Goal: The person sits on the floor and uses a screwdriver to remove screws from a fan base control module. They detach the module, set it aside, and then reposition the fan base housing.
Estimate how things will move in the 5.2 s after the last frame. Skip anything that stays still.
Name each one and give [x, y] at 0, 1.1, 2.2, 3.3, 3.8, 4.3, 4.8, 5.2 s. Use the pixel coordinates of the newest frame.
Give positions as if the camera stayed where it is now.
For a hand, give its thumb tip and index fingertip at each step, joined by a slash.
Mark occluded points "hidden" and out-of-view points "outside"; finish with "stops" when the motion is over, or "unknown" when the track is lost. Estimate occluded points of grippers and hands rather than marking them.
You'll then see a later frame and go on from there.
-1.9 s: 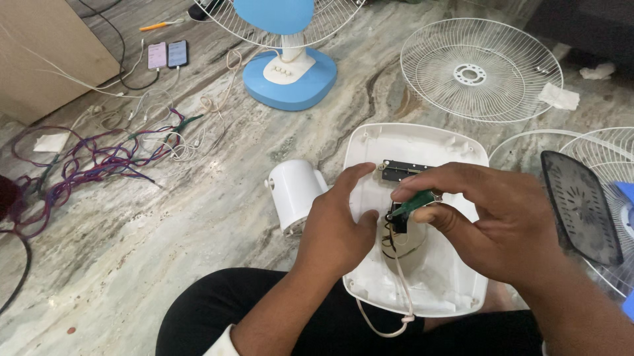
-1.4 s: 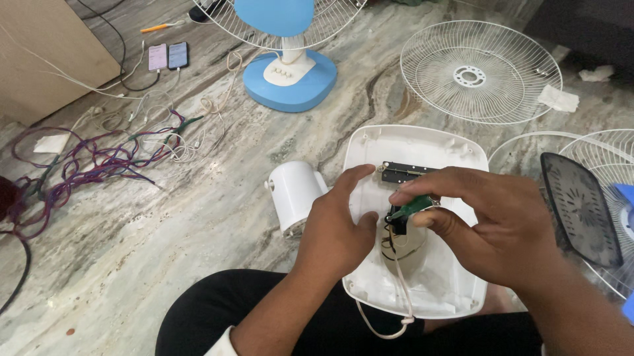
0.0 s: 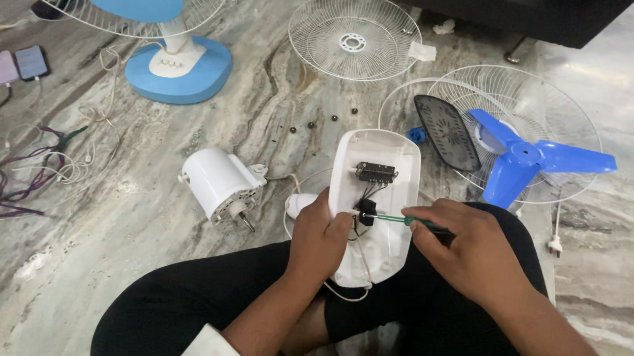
green-handled screwdriver: [412, 222] [407, 222] [390, 222] [409, 241] [403, 234] [397, 227] [411, 228] [407, 227]
left hand: [345, 213]/[348, 194] [352, 227]/[353, 195] [352, 230]/[352, 196] [351, 228]/[349, 194] [352, 227]/[350, 195] [352, 225]/[352, 193] [349, 219]/[351, 189] [348, 220]/[354, 190]
right hand: [415, 231]/[409, 212] [393, 222]/[391, 219] [395, 231]/[389, 227] [396, 229]/[379, 239] [406, 241]/[385, 211] [403, 234]/[399, 226] [401, 233]/[398, 217] [399, 232]/[396, 216]

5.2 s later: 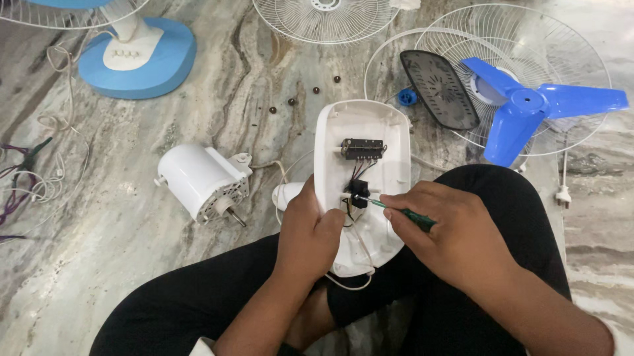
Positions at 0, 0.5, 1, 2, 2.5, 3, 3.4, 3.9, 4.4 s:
white plastic fan base housing: [363, 186] [364, 188] [366, 196] [377, 190] [371, 193] [370, 195] [370, 191] [369, 190] [371, 186]
green-handled screwdriver: [400, 212] [388, 206] [378, 203] [398, 213] [410, 219] [403, 221] [392, 210] [373, 203] [385, 198]
left hand: [334, 211]/[337, 175] [337, 213]/[338, 176] [340, 223]/[334, 182] [346, 220]/[345, 181] [340, 218]/[341, 181] [338, 218]/[341, 182] [339, 218]/[340, 182] [339, 217]/[339, 182] [342, 214]/[340, 178]
right hand: [392, 218]/[387, 200] [384, 212]/[384, 220] [388, 213]/[395, 216] [377, 238]/[374, 227] [400, 227]/[390, 203] [392, 226]/[382, 207] [390, 218]/[384, 202] [402, 229]/[380, 200] [391, 203]/[388, 216]

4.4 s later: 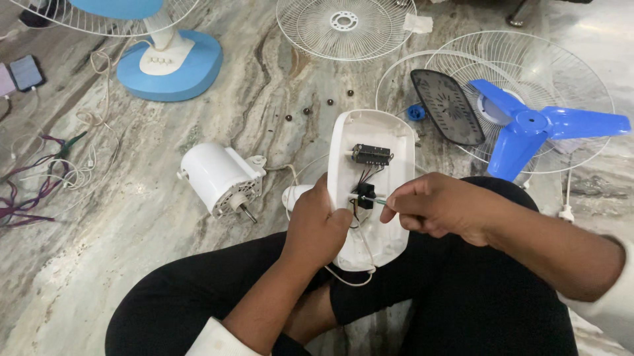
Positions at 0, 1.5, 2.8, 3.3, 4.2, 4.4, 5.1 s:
green-handled screwdriver: [384, 203] [399, 212] [396, 209] [404, 216] [416, 223] [378, 209] [380, 207]
right hand: [389, 207]/[387, 219] [392, 207]/[389, 221] [392, 201]/[387, 217] [388, 205]/[387, 225] [388, 213]/[386, 228] [383, 223]/[391, 220] [367, 212]/[376, 203]

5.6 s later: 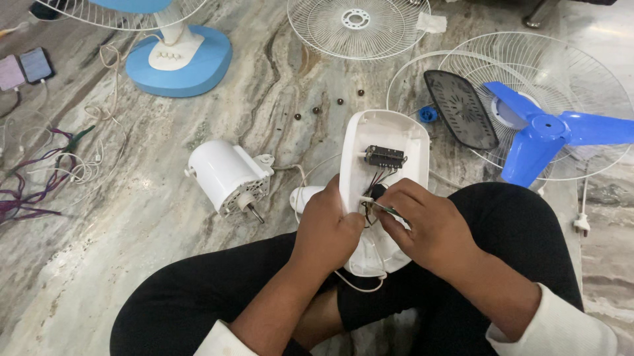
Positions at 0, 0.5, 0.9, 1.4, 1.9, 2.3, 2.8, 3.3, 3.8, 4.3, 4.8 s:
white plastic fan base housing: [383, 189] [383, 190] [314, 160] [285, 168] [300, 168] [295, 161] [282, 149] [272, 148] [280, 183] [328, 170] [320, 140]
green-handled screwdriver: [389, 211] [432, 188] [479, 124] [383, 99] [371, 108] [373, 104] [369, 133] [382, 139] [397, 145] [405, 103] [402, 113]
left hand: [355, 214]/[357, 182] [353, 209]/[359, 176] [270, 186]/[280, 161] [241, 176]/[247, 165] [249, 172]/[250, 145] [244, 162]/[248, 139] [238, 168]/[242, 153] [242, 190]/[231, 175] [242, 217]/[194, 182] [265, 175]/[237, 123] [269, 150]/[228, 86]
right hand: [378, 217]/[381, 206] [403, 187]/[412, 182] [442, 123]/[448, 121] [376, 108]/[378, 107] [365, 119]/[367, 115] [367, 113]/[370, 109] [359, 140]/[365, 138] [381, 142]/[379, 131] [402, 127]/[387, 120] [392, 108]/[393, 91] [384, 114]/[389, 104]

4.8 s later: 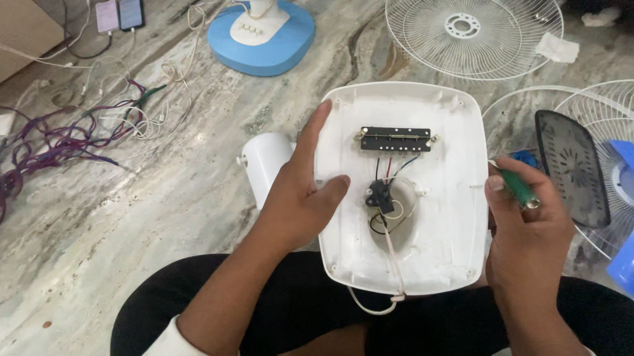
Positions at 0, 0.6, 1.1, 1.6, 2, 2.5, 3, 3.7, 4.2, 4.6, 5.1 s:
white plastic fan base housing: [401, 188] [471, 256] [503, 279] [453, 282] [454, 284] [440, 284] [464, 289] [460, 285] [450, 284] [442, 281] [428, 266]
green-handled screwdriver: [515, 185] [579, 174] [572, 177] [553, 172] [559, 174] [544, 172] [570, 184] [577, 187] [573, 183] [562, 185] [554, 182]
left hand: [341, 185]/[319, 104] [412, 288]/[415, 204] [392, 245]/[398, 217] [358, 188]/[345, 189] [366, 189]/[358, 196] [363, 178]/[353, 188] [360, 172]/[350, 180] [356, 177]/[344, 186] [357, 183]/[350, 188] [356, 194]/[351, 197] [375, 150]/[386, 159]
right hand: [492, 180]/[500, 166] [585, 167]/[536, 162] [593, 174]/[548, 180] [553, 166]/[515, 180] [552, 166]/[514, 182] [535, 168]/[504, 187] [576, 179]/[532, 187] [588, 177]/[535, 188] [579, 172]/[531, 179] [562, 176]/[522, 182] [548, 171]/[524, 167]

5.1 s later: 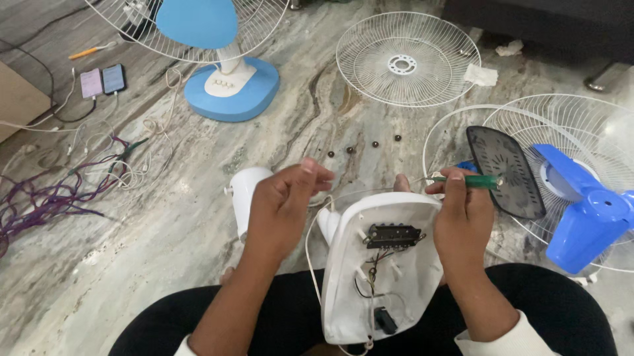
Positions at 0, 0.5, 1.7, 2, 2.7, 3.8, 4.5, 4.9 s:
white plastic fan base housing: [381, 267] [413, 238] [377, 236] [381, 238] [379, 233] [388, 234] stops
green-handled screwdriver: [464, 181] [480, 170] [392, 257] [391, 255] [396, 258] [402, 264] stops
left hand: [317, 171]/[331, 179] [388, 260]/[377, 207] [330, 221]/[346, 210] [332, 218]/[349, 215] [346, 230]/[356, 212] [354, 233]/[361, 212] [354, 236]/[361, 209] [356, 237]/[357, 204]
right hand: [456, 173]/[442, 172] [466, 163]/[465, 156] [380, 253]/[383, 239] [378, 252]/[381, 241] [379, 250]/[383, 243] [386, 259]/[390, 249] stops

